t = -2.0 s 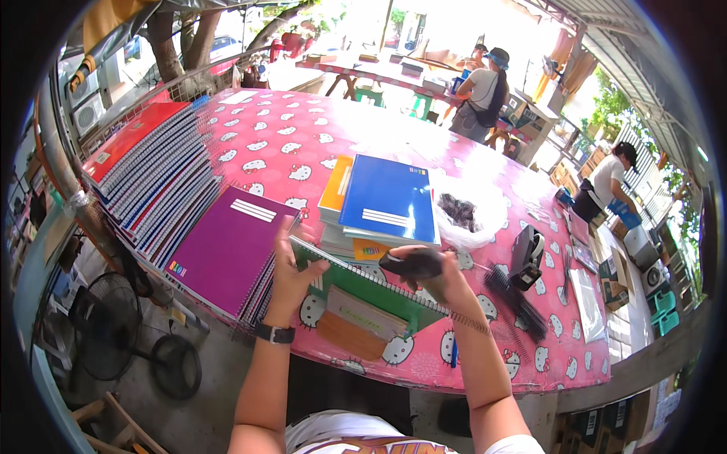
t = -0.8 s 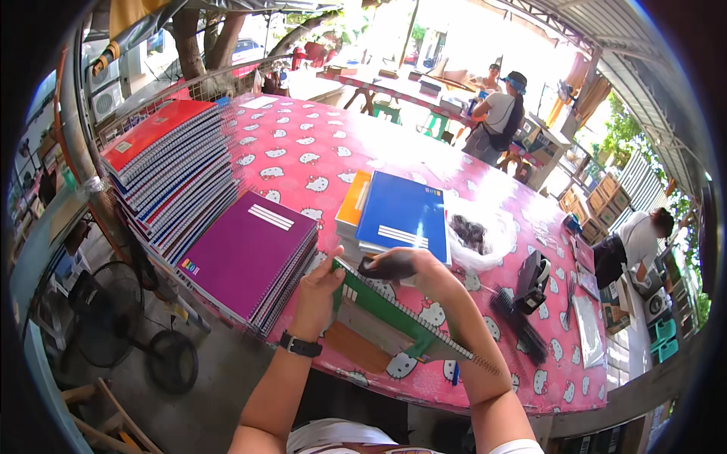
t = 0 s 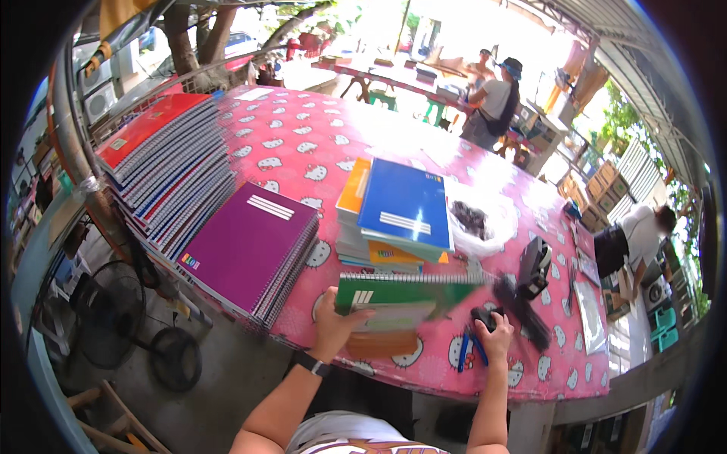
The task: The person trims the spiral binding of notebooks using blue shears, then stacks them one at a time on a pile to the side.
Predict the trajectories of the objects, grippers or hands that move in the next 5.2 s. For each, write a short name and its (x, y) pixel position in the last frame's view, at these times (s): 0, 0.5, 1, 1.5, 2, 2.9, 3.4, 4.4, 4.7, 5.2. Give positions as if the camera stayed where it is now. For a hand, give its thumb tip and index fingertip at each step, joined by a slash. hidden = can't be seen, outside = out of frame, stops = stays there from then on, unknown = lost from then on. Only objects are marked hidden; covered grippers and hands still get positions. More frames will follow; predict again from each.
green spiral notebook: (403, 295) (423, 286) (432, 288) (438, 283) (450, 268) (334, 123) (361, 405) (148, 115) (153, 114) (157, 116)
blue shears: (469, 346) (486, 340) (428, 341) (421, 353) (469, 344) hidden hidden (461, 341) stops
wooden notebook stand: (384, 331) (410, 320) (418, 317) (411, 322) (404, 330) (388, 316) stops
left hand: (374, 315)/(358, 297) (374, 307)/(367, 298) (365, 310)/(357, 299) (368, 314)/(360, 306) (406, 275)/(422, 239) (272, 158)/(269, 134) (325, 383)/(341, 357) (164, 127)/(153, 114) (168, 117)/(159, 103) (174, 119)/(164, 116)
right hand: (475, 323)/(494, 314) (449, 363)/(476, 343) (383, 370)/(400, 328) (391, 367)/(370, 349) (471, 349)/(475, 340) (447, 290)/(445, 240) (409, 389)/(398, 375) (458, 346)/(457, 342) (467, 350)/(464, 344) (473, 353)/(471, 349)

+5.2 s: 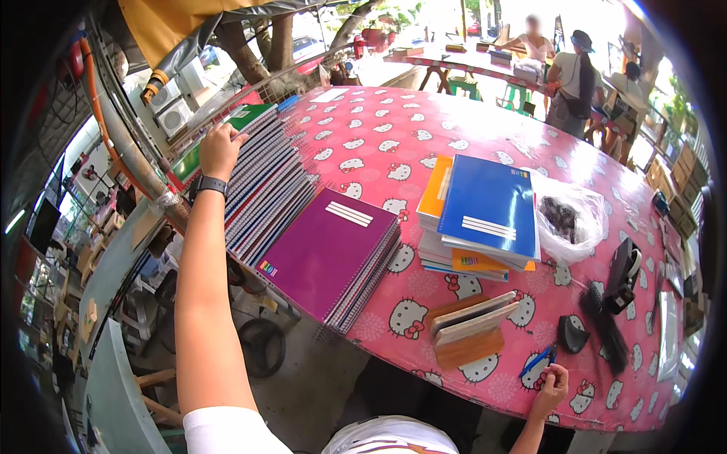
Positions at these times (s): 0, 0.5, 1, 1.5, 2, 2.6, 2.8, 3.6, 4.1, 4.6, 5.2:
dark blue notebook: (491, 205) (491, 205) (491, 205) (491, 205) (491, 205) (491, 205) (491, 205) (479, 203) (478, 190) (483, 338) (461, 248)
left hand: (245, 135)/(234, 133) (241, 133)/(233, 131) (190, 161)/(182, 169) (227, 155)/(221, 136) (408, 201)/(412, 182) (487, 252)/(489, 236) (506, 253)/(511, 231) (525, 257)/(522, 238) (503, 188)/(495, 191) (407, 378)/(420, 342) (417, 296)/(405, 276)
right hand: (551, 372)/(550, 368) (562, 373)/(561, 369) (559, 371)/(558, 367) (557, 371)/(557, 366) (553, 371)/(553, 366) (547, 369)/(546, 364) (546, 369)/(546, 364) (547, 369)/(546, 364) (547, 366)/(547, 362) (526, 357)/(520, 345) (518, 288)/(519, 276)

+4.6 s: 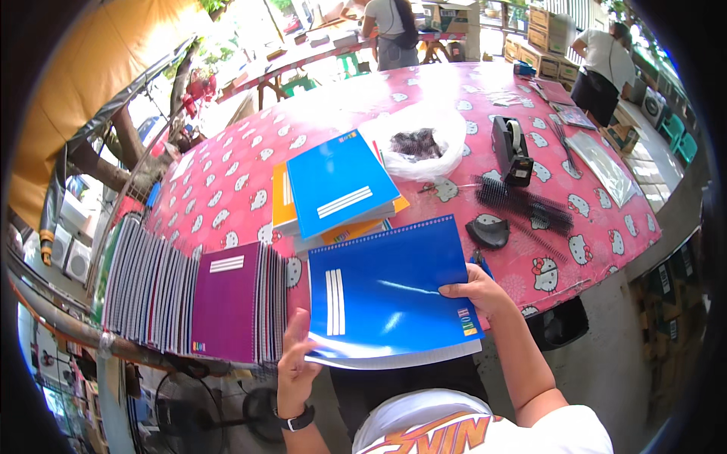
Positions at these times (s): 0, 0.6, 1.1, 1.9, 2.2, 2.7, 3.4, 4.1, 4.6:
dark blue notebook: (392, 293) (322, 232) (345, 238) (341, 254) (344, 298) (342, 309) (338, 306) (339, 294) (338, 303)
black spiral coil: hidden hidden hidden hidden hidden hidden (533, 232) (466, 280) (454, 292)
left hand: (336, 369)/(326, 333) (292, 299)/(278, 289) (298, 286)/(281, 271) (302, 302)/(289, 287) (272, 322)/(241, 286) (254, 300)/(259, 286) (426, 308)/(375, 269) (426, 296)/(418, 270) (412, 302)/(411, 300)
right hand: (445, 283)/(434, 276) (393, 231)/(387, 221) (404, 235)/(401, 229) (409, 262)/(400, 255) (414, 312)/(414, 247) (401, 276)/(397, 278) (513, 216)/(512, 208) (454, 285)/(441, 269) (454, 298)/(435, 286)

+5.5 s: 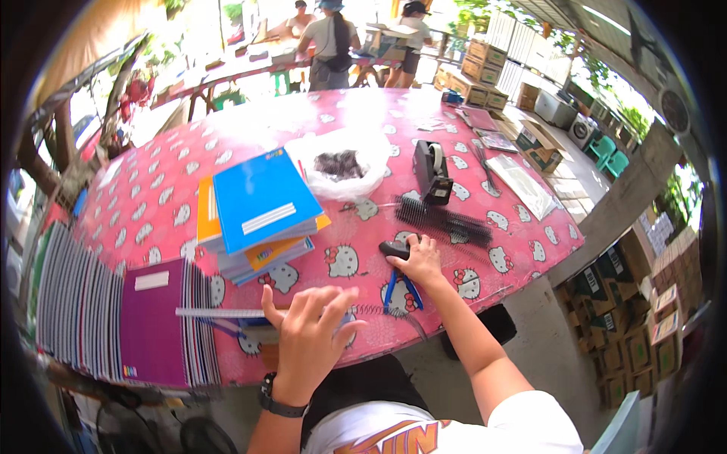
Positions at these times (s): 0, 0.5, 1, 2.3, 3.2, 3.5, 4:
dark blue notebook: (267, 323) (267, 320) (264, 320) (263, 317) (275, 316) stops
black curved rubber pad: (395, 250) (392, 250) (359, 289) (317, 293) (278, 280) (270, 290) (250, 285)
black spiral coil: (384, 311) (384, 308) (385, 307) (348, 311) (345, 300) (315, 306) (298, 306)
left hand: (359, 315)/(349, 314) (363, 308)/(349, 302) (328, 316)/(310, 312) (288, 312)/(261, 301) (226, 309)/(189, 285) (215, 306)/(196, 287) (216, 307)/(195, 289)
right hand: (389, 258)/(413, 237) (384, 262)/(402, 241) (380, 291)/(356, 287) (334, 288)/(315, 282) (290, 290)/(277, 281) (289, 292)/(268, 287) (267, 291)/(254, 285)

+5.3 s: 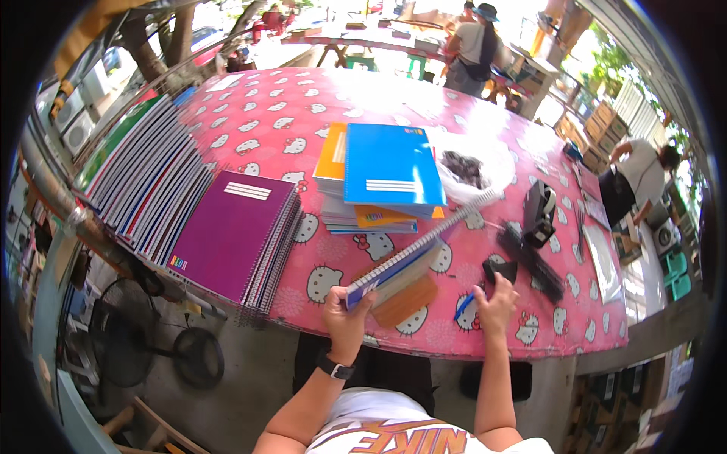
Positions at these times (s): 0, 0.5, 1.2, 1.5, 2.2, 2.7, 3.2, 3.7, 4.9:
dark blue notebook: (403, 259) (420, 256) (426, 251) (430, 251) (399, 245) (95, 103) (124, 125) (132, 126) (132, 126)
light blue notebook: (392, 166) (392, 166) (392, 166) (392, 166) (392, 166) (392, 166) (392, 166) (398, 162) (395, 223)
blue shears: (466, 304) (485, 308) (407, 320) (415, 335) (481, 307) (480, 306) (480, 306) (479, 304) (500, 313)
black spiral coil: (418, 244) (422, 235) (414, 240) (414, 243) (416, 199) hidden hidden hidden hidden
left hand: (371, 293)/(356, 296) (367, 279)/(353, 267) (364, 284)/(356, 269) (366, 288)/(358, 278) (382, 232)/(389, 209) (113, 122)/(111, 114) (122, 145)/(118, 137) (387, 208)/(392, 194) (297, 229)/(307, 221)
right hand: (473, 289)/(498, 274) (472, 320)/(490, 301) (381, 340)/(394, 299) (399, 333)/(374, 318) (478, 311)/(489, 296) (475, 311)/(485, 297) (472, 315)/(484, 298) (470, 312)/(483, 297) (457, 245)/(454, 225)

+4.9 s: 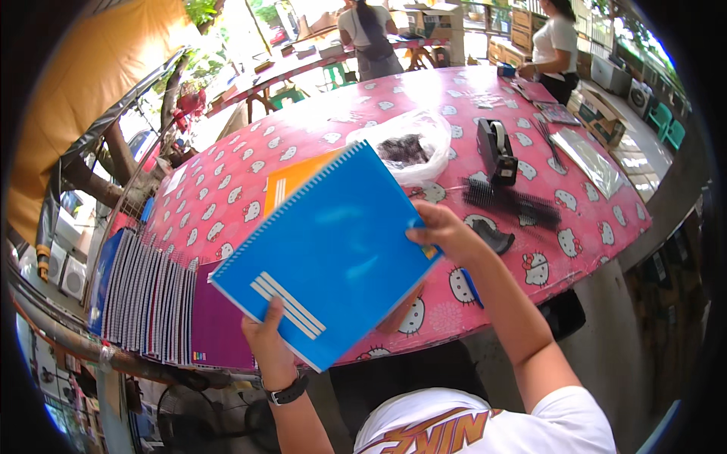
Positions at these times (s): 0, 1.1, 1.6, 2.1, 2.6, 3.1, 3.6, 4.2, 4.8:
light blue notebook: (329, 252) (337, 277) (346, 294) (339, 294) (340, 287) (337, 289) (325, 296) (318, 299) (326, 294)
black curved rubber pad: (493, 237) (493, 237) (493, 237) (493, 237) (493, 237) (493, 237) (493, 237) (475, 222) (470, 230)
black spiral coil: hidden hidden hidden (521, 210) (452, 265) (445, 284) (441, 299) (448, 308) (462, 288)
left hand: (255, 297)/(265, 283) (288, 300)/(275, 286) (256, 281)/(263, 275) (370, 305)/(301, 271) (430, 283)/(406, 268) (428, 285)/(413, 259) (423, 301)/(420, 289) (422, 294)/(417, 290) (426, 287)/(418, 277)
right hand: (407, 236)/(397, 218) (411, 302)/(406, 297) (405, 287)/(396, 289) (508, 206)/(506, 195) (457, 283)/(440, 263) (450, 292)/(435, 281) (449, 299)/(430, 265) (473, 237)/(486, 226) (463, 240)/(474, 224)

